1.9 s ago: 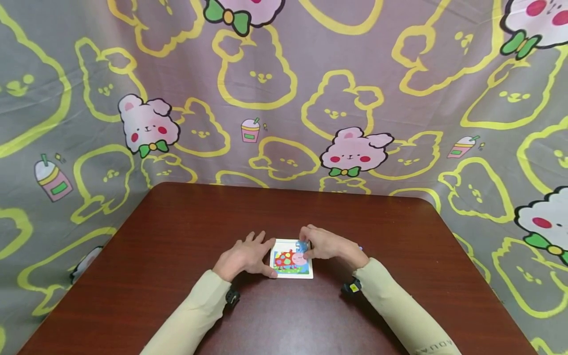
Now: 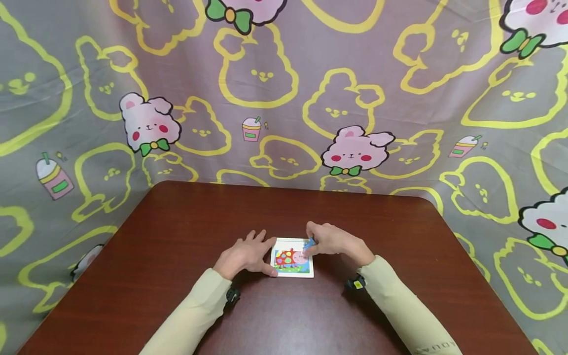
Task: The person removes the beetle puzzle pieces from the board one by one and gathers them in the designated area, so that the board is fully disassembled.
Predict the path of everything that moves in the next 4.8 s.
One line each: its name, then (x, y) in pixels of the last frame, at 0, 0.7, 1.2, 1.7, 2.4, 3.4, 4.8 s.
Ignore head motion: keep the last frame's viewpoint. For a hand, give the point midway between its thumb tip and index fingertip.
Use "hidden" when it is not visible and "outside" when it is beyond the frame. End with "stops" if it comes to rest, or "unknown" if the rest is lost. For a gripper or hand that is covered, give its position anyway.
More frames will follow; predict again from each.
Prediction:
blue sky corner puzzle piece: (309, 244) (324, 234) (335, 236) (349, 239) (365, 243) (370, 249) (371, 249)
right hand: (307, 248) (322, 236) (333, 238) (347, 240) (363, 246) (371, 247) (320, 237)

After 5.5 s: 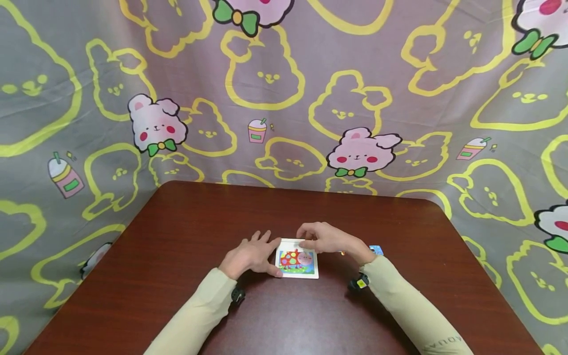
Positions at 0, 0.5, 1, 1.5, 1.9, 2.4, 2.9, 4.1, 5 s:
red and blue spotted edge puzzle piece: (285, 257) (285, 257) (285, 256) (286, 255) (287, 255) (286, 255) (286, 255) (291, 251) (308, 245)
right hand: (299, 244) (288, 255) (287, 260) (289, 260) (288, 260) (288, 258) (287, 262) (291, 257) (309, 253)

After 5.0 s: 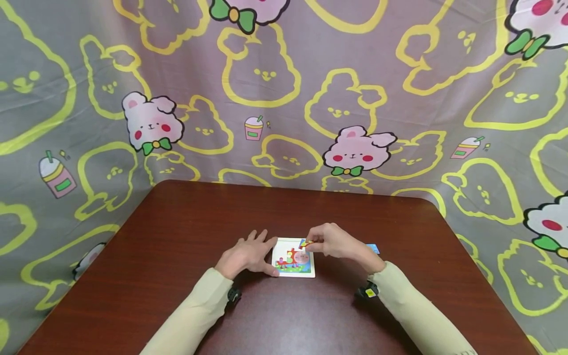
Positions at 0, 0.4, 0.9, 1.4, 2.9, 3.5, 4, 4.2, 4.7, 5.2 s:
red and blue spotted edge puzzle piece: (304, 244) (314, 245) (330, 252) (341, 262) stops
right hand: (306, 251) (314, 247) (333, 256) (342, 262) (332, 255) (308, 247) (296, 252) (294, 256) stops

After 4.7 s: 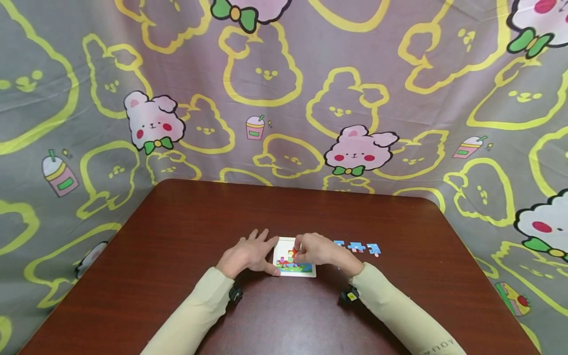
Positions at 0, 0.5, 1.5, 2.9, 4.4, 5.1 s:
red and yellow spotted puzzle piece: (293, 254) (293, 254) (293, 254) (295, 253) (345, 251) (362, 261)
right hand: (295, 257) (295, 257) (293, 253) (292, 261) (345, 255) (359, 259)

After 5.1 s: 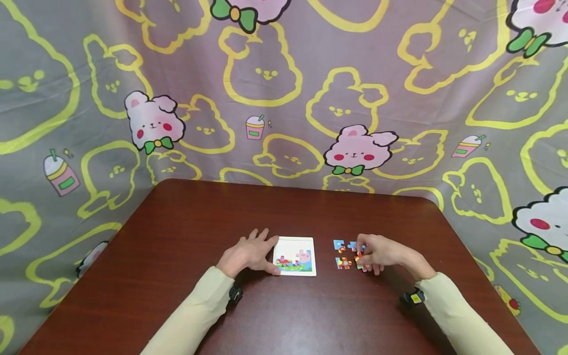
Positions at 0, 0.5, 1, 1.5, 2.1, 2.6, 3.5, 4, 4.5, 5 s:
pink beetle face puzzle piece: (304, 255) (304, 255) (304, 255) (304, 255) (304, 255) (305, 255) (306, 256) (304, 254) (311, 250) (337, 249)
right hand: (358, 259) (360, 259) (348, 254) (320, 246) (309, 252) (307, 259) (305, 260) (306, 258) (315, 251) (337, 250)

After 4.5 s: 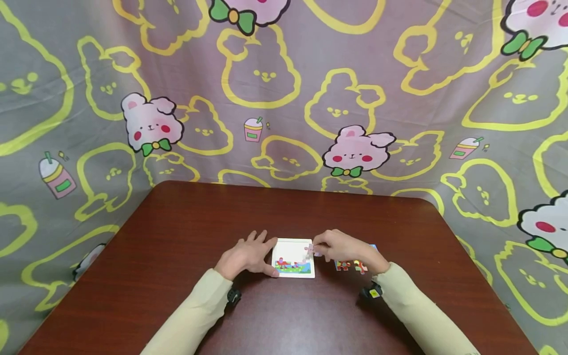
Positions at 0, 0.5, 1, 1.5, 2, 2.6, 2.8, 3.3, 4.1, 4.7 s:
pink beetle face puzzle piece: (310, 251) (336, 250) (354, 251) (370, 256) (379, 265) stops
right hand: (313, 253) (335, 251) (355, 252) (368, 256) (377, 264) (376, 264) (374, 264) (353, 255) (321, 256) (300, 258)

